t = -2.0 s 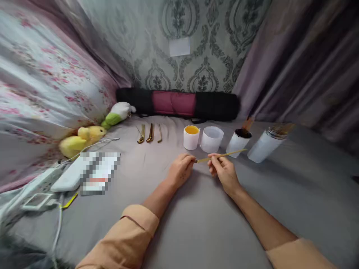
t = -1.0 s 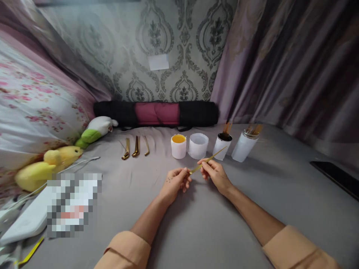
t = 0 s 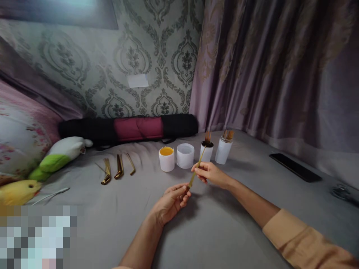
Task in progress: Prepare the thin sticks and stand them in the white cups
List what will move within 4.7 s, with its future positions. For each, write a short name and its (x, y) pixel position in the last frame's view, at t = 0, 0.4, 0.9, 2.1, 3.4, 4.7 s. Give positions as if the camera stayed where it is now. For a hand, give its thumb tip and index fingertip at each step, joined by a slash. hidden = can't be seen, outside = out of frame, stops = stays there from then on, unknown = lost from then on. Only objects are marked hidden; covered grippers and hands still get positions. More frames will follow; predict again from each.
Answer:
thin gold stick: (197, 167) (196, 169) (195, 169) (224, 130) (209, 138) (207, 139)
left hand: (188, 187)/(190, 185) (187, 187)/(189, 186) (187, 187)/(189, 185) (179, 182)/(183, 181) stops
right hand: (195, 169)/(193, 171) (204, 151)/(200, 155) (206, 145)/(204, 149) (239, 110)/(236, 113) (211, 126)/(209, 129) (205, 131)/(203, 134)

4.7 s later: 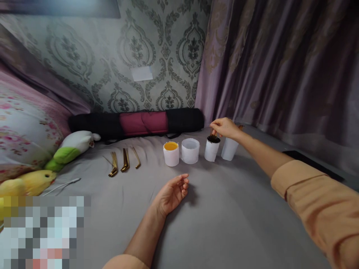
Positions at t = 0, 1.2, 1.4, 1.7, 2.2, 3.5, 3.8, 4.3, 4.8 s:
left hand: (183, 177)/(187, 176) (183, 177)/(186, 175) (183, 176)/(186, 175) (183, 177)/(186, 175) (183, 177)/(187, 176) (180, 175)/(183, 173) (178, 174)/(179, 173) (173, 172)/(173, 171) (162, 170)/(160, 170)
right hand: (211, 126)/(209, 128) (212, 125)/(210, 126) (212, 124)/(211, 125) (213, 123)/(212, 124) (219, 120)/(217, 121) (207, 159)/(206, 166) (193, 162)/(192, 170) (191, 166)/(191, 173) (192, 166)/(192, 173)

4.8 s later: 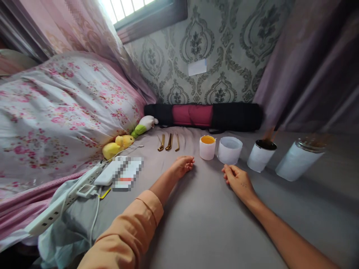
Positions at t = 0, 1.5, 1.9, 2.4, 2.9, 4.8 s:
left hand: (195, 159)/(193, 158) (178, 148)/(178, 147) stops

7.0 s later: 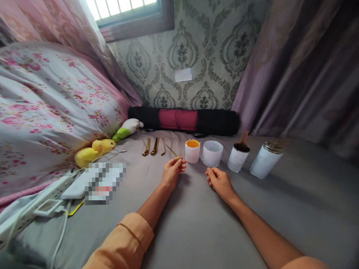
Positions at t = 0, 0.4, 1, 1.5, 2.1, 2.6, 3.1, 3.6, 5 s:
thin gold stick: (174, 153) (180, 148) (204, 153) (213, 159) (214, 165) (216, 163) (216, 166) (217, 167) (259, 145)
left hand: (183, 160)/(183, 159) (190, 167)/(191, 163) (201, 180)/(207, 174) (200, 183)/(209, 178) (203, 182)/(209, 184) (206, 183)/(211, 184) (207, 184)/(212, 182) (204, 185)/(209, 181) (200, 176)/(203, 175)
right hand: (208, 169)/(206, 175) (208, 169)/(206, 175) (210, 167)/(206, 174) (212, 166)/(206, 168) (219, 161)/(216, 159) (215, 156)/(217, 161) (218, 158)/(217, 161) (221, 156)/(219, 159) (294, 127)/(290, 132)

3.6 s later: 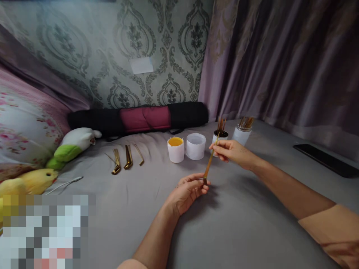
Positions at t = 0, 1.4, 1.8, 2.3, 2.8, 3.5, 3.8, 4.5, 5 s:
thin gold stick: (211, 159) (239, 127) (245, 112) (233, 121) (226, 128) (224, 130) (223, 131) stops
left hand: (204, 182)/(205, 175) (195, 174)/(197, 171) stops
right hand: (213, 147)/(210, 150) (264, 106)/(262, 110) (269, 88)/(263, 94) (241, 102)/(239, 106) (230, 114)/(229, 118) (227, 119)/(227, 123) (225, 121)/(225, 124) (220, 126)/(220, 128) (222, 126)/(222, 130)

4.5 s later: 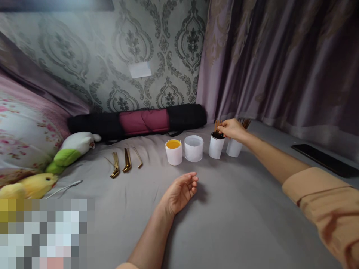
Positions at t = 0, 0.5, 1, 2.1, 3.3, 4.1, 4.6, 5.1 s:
left hand: (192, 176)/(195, 174) (192, 176)/(194, 174) (192, 176)/(194, 174) (192, 176)/(194, 174) (187, 175)/(188, 172) (173, 171)/(172, 168) (156, 167)/(154, 167) unknown
right hand: (217, 128)/(217, 130) (219, 128)/(219, 132) (221, 129)/(219, 130) (226, 130)/(225, 137) (193, 158)/(193, 168) (194, 163)/(193, 171) stops

